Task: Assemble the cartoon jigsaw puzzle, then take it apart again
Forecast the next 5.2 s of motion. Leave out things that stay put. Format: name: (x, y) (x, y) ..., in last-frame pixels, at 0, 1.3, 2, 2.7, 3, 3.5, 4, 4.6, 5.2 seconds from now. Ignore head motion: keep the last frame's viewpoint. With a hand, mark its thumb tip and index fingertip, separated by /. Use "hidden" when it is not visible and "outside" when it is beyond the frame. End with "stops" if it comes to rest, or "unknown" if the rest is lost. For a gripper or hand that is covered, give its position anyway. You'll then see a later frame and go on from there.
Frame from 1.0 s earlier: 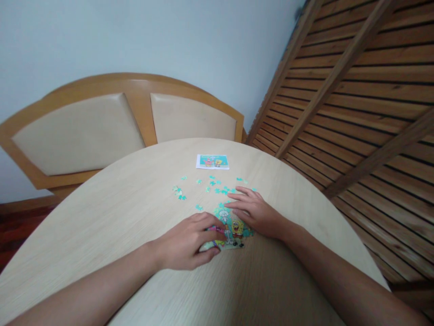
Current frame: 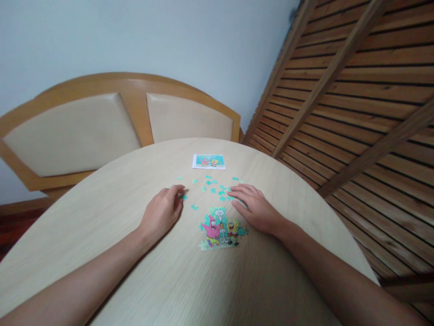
partly assembled cartoon jigsaw puzzle: (222, 230) (222, 230) (222, 230) (222, 229) (216, 219) (213, 211) (214, 212) (214, 213) (215, 218)
small pale green puzzle piece: hidden hidden (248, 182) (265, 192) (255, 209) (231, 218) (230, 220) (229, 221) hidden
left hand: (180, 200)/(184, 191) (185, 197)/(187, 192) (187, 197)/(187, 192) (209, 249)/(222, 239) (207, 228)/(213, 225) (205, 221)/(209, 218) (205, 222)/(211, 218) (205, 223)/(210, 218) (205, 225)/(210, 223)
right hand: (234, 201)/(227, 194) (254, 193)/(249, 177) (247, 192)/(244, 178) (268, 194)/(267, 197) (260, 205)/(263, 215) (238, 219)/(232, 220) (236, 222)/(228, 219) (232, 223)/(229, 225) (254, 194)/(250, 188)

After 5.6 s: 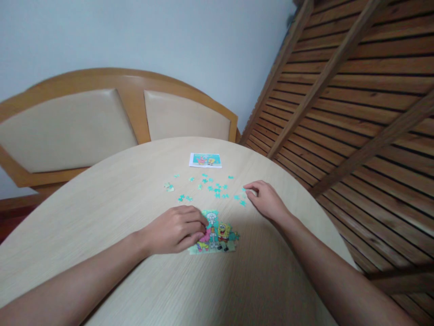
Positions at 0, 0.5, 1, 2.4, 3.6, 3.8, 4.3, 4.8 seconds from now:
partly assembled cartoon jigsaw puzzle: (213, 234) (213, 227) (208, 215) (209, 214) (206, 210) stops
small pale green puzzle piece: (244, 191) (242, 194) (244, 197) (241, 192) (228, 210) stops
left hand: (203, 233)/(207, 237) (204, 233)/(211, 230) (202, 223)/(209, 217) (201, 223)/(209, 216) (198, 221)/(208, 211) stops
right hand: (248, 191)/(244, 189) (243, 195)/(241, 193) (243, 198)/(243, 197) (242, 195)/(239, 192) (228, 212)/(228, 213) stops

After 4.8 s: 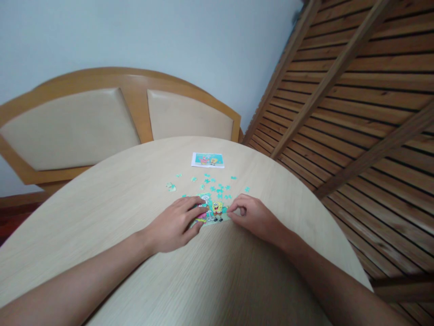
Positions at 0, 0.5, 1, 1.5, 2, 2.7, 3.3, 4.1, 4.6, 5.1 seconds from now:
partly assembled cartoon jigsaw puzzle: (209, 211) (211, 222) (211, 224) (211, 224) (211, 224) (211, 224) (211, 224) (211, 224) (215, 223) (221, 220)
small turquoise puzzle piece: hidden hidden (184, 198) (184, 198) (185, 197) (202, 201) (212, 213) (211, 215) (204, 210) (205, 214)
left hand: (200, 222)/(210, 212) (205, 229)/(212, 224) (187, 202)/(190, 194) (181, 202)/(186, 192) (182, 201)/(189, 191) (202, 206)/(202, 195) (210, 215)/(212, 213) (211, 220)/(210, 219) (204, 210)/(206, 209) (204, 214)/(208, 213)
right hand: (232, 213)/(229, 215) (232, 211)/(229, 210) (234, 207)/(231, 206) (240, 202)/(235, 199) (243, 199)/(236, 195) (225, 208)/(222, 204) (217, 211)/(215, 212) (215, 216)/(210, 217) (217, 235)/(209, 221) (224, 232)/(216, 217)

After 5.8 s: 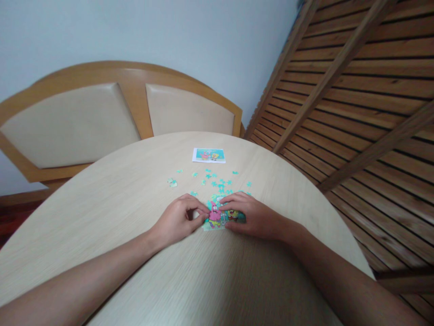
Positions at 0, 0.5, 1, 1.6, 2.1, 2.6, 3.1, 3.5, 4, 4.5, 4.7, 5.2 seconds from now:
small turquoise puzzle piece: hidden hidden hidden hidden (241, 193) (237, 192) (233, 198) (234, 199) (236, 199) (230, 202) stops
left hand: (207, 215)/(211, 217) (207, 214)/(210, 215) (206, 212)/(208, 207) (207, 216)/(211, 204) (211, 237)/(222, 228) (212, 235)/(220, 232) (210, 235)/(220, 225) stops
right hand: (226, 226)/(217, 212) (226, 226)/(217, 212) (226, 226)/(217, 212) (230, 208)/(224, 200) (251, 184)/(246, 180) (235, 194)/(232, 191) (241, 198)/(232, 196) (236, 202)/(234, 199) (236, 204)/(236, 200) (232, 203)/(229, 203) (231, 204)/(228, 204) (229, 205)/(226, 206)

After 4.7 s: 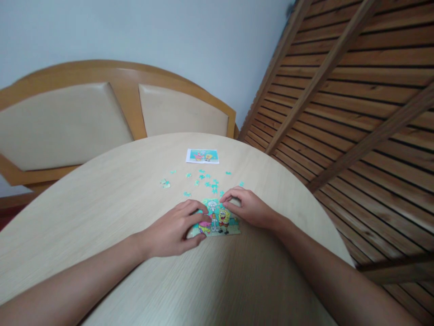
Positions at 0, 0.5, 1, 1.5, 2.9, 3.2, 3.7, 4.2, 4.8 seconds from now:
small turquoise puzzle piece: hidden hidden hidden (221, 187) (229, 197) (230, 198) (231, 199) (227, 204) (226, 198)
right hand: (223, 203)/(221, 204) (222, 205)/(219, 205) (224, 203)/(222, 205) (226, 199)/(218, 188) (231, 203)/(227, 197) (230, 203)/(229, 198) (230, 204)/(232, 199) (229, 206)/(226, 204) (229, 197)/(223, 195)

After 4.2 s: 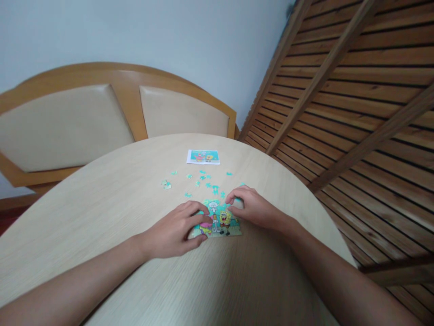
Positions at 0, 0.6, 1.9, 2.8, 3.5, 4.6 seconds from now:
left hand: (205, 237)/(214, 226) (204, 237)/(213, 226) (205, 236)/(214, 225) (205, 237)/(213, 225) (205, 225)/(210, 221) (186, 200)/(191, 199)
right hand: (230, 207)/(227, 204) (230, 198)/(224, 195) (230, 206)/(225, 205) (229, 207)/(226, 206) (227, 209)/(225, 207) (225, 209)/(222, 207)

